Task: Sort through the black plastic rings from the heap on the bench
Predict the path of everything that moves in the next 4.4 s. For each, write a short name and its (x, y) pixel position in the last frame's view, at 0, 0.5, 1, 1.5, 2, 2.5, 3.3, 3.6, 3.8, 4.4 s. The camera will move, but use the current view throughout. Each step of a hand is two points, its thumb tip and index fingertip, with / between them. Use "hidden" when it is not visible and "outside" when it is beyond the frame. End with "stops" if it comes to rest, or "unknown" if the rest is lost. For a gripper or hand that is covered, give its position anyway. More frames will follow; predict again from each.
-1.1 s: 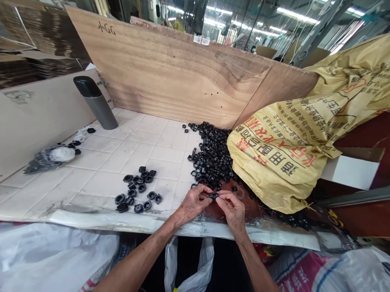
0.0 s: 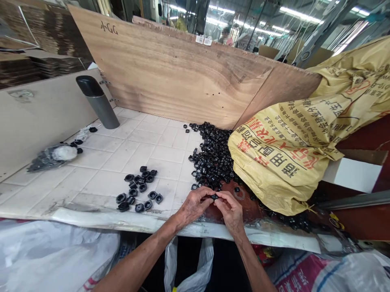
black plastic ring: (214, 197) (214, 197) (214, 196) (213, 195) (213, 195) (213, 197) (211, 203) (207, 227) hidden hidden
left hand: (213, 199)/(218, 195) (213, 200)/(218, 196) (210, 198)/(215, 193) (211, 197)/(215, 193) (212, 198)/(214, 193) (210, 200)/(213, 195) (208, 206)/(214, 202) (206, 228)/(212, 224) (205, 234)/(207, 233) (195, 193)/(197, 189)
right hand: (217, 200)/(216, 195) (217, 198)/(216, 195) (223, 197)/(216, 203) (217, 199)/(216, 203) (218, 197)/(217, 203) (215, 200)/(214, 198) (213, 204)/(212, 202) unknown

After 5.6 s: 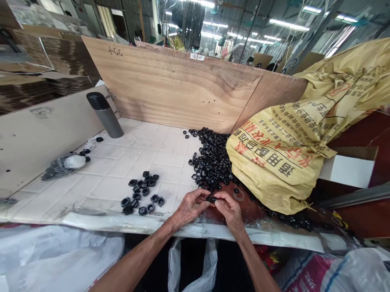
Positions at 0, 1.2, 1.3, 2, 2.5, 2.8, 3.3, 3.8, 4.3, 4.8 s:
black plastic ring: (211, 199) (210, 201) (209, 199) (209, 198) (208, 229) hidden hidden hidden hidden hidden
black plastic ring: hidden hidden hidden hidden hidden hidden (203, 196) (209, 199) stops
left hand: (210, 203)/(211, 196) (209, 204)/(212, 200) (208, 202)/(210, 197) (209, 202)/(210, 198) (208, 230)/(211, 225) (204, 205)/(207, 196) (204, 200)/(205, 194) (208, 205)/(210, 197) (208, 202)/(211, 196) (209, 201)/(211, 197)
right hand: (217, 202)/(216, 197) (215, 201)/(215, 212) (216, 201)/(213, 209) (212, 204)/(211, 204) (228, 194)/(230, 193) (230, 196)/(231, 188) (224, 193)/(225, 188) (213, 201)/(213, 196) (214, 199)/(215, 194) (214, 201)/(212, 197)

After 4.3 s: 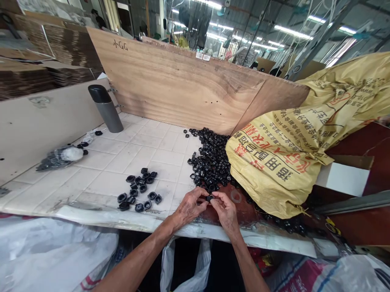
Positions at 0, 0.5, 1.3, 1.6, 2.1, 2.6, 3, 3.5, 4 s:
right hand: (212, 199)/(213, 194) (211, 202)/(210, 198) (212, 199)/(210, 200) (213, 197)/(211, 207) (211, 200)/(210, 197) (211, 198)/(210, 198) (211, 200)/(209, 197) (213, 198)/(211, 203) (213, 200)/(212, 207)

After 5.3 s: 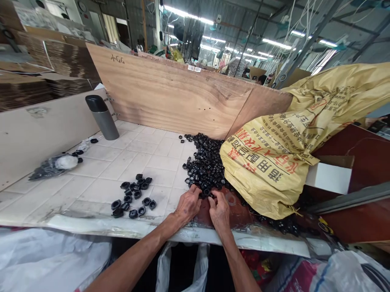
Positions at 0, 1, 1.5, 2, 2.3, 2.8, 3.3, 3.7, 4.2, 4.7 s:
black plastic ring: (202, 195) (201, 201) (201, 202) (200, 201) (201, 201) (201, 200) (203, 204) (202, 205) hidden hidden
left hand: (199, 199)/(203, 194) (202, 204)/(203, 200) (202, 205)/(204, 200) (200, 202)/(201, 198) (202, 203)/(203, 200) (202, 203)/(203, 200) (201, 206)/(206, 202) (200, 207)/(207, 204) (210, 232)/(205, 233) (210, 226)/(205, 228)
right hand: (212, 198)/(211, 193) (205, 200)/(203, 204) (207, 202)/(203, 208) (204, 205)/(203, 209) (204, 204)/(203, 202) (204, 204)/(203, 206) (205, 203)/(205, 203) (204, 203)/(203, 205) (250, 214)/(270, 214) (241, 205)/(262, 205)

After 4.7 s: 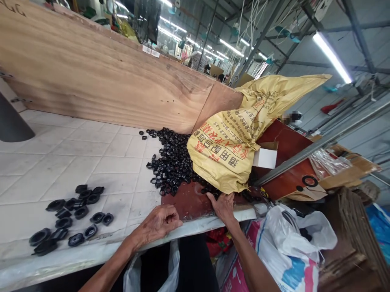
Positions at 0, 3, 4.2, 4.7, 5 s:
left hand: (181, 221)/(177, 224) (173, 269)/(173, 270) (172, 200)/(170, 195) unknown
right hand: (209, 193)/(225, 188) (210, 207)/(228, 196) (178, 205)/(178, 198) (177, 201)/(175, 195) (175, 198)/(175, 193)

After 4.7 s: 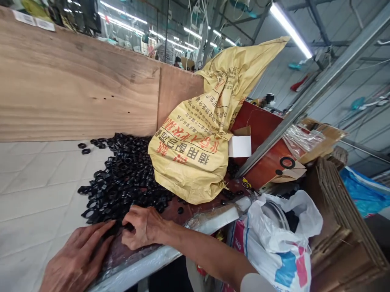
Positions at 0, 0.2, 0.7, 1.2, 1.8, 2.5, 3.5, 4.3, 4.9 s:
black plastic ring: hidden hidden (107, 227) (94, 237) (97, 238) (93, 244) (92, 237) (94, 239) hidden
right hand: (124, 234)/(123, 225) (121, 231)/(121, 223) (121, 223)/(115, 214) (108, 233)/(110, 225) (105, 236)/(102, 233) (102, 241)/(102, 236) (98, 240)/(105, 246) (99, 240)/(100, 237) (121, 227)/(121, 226)

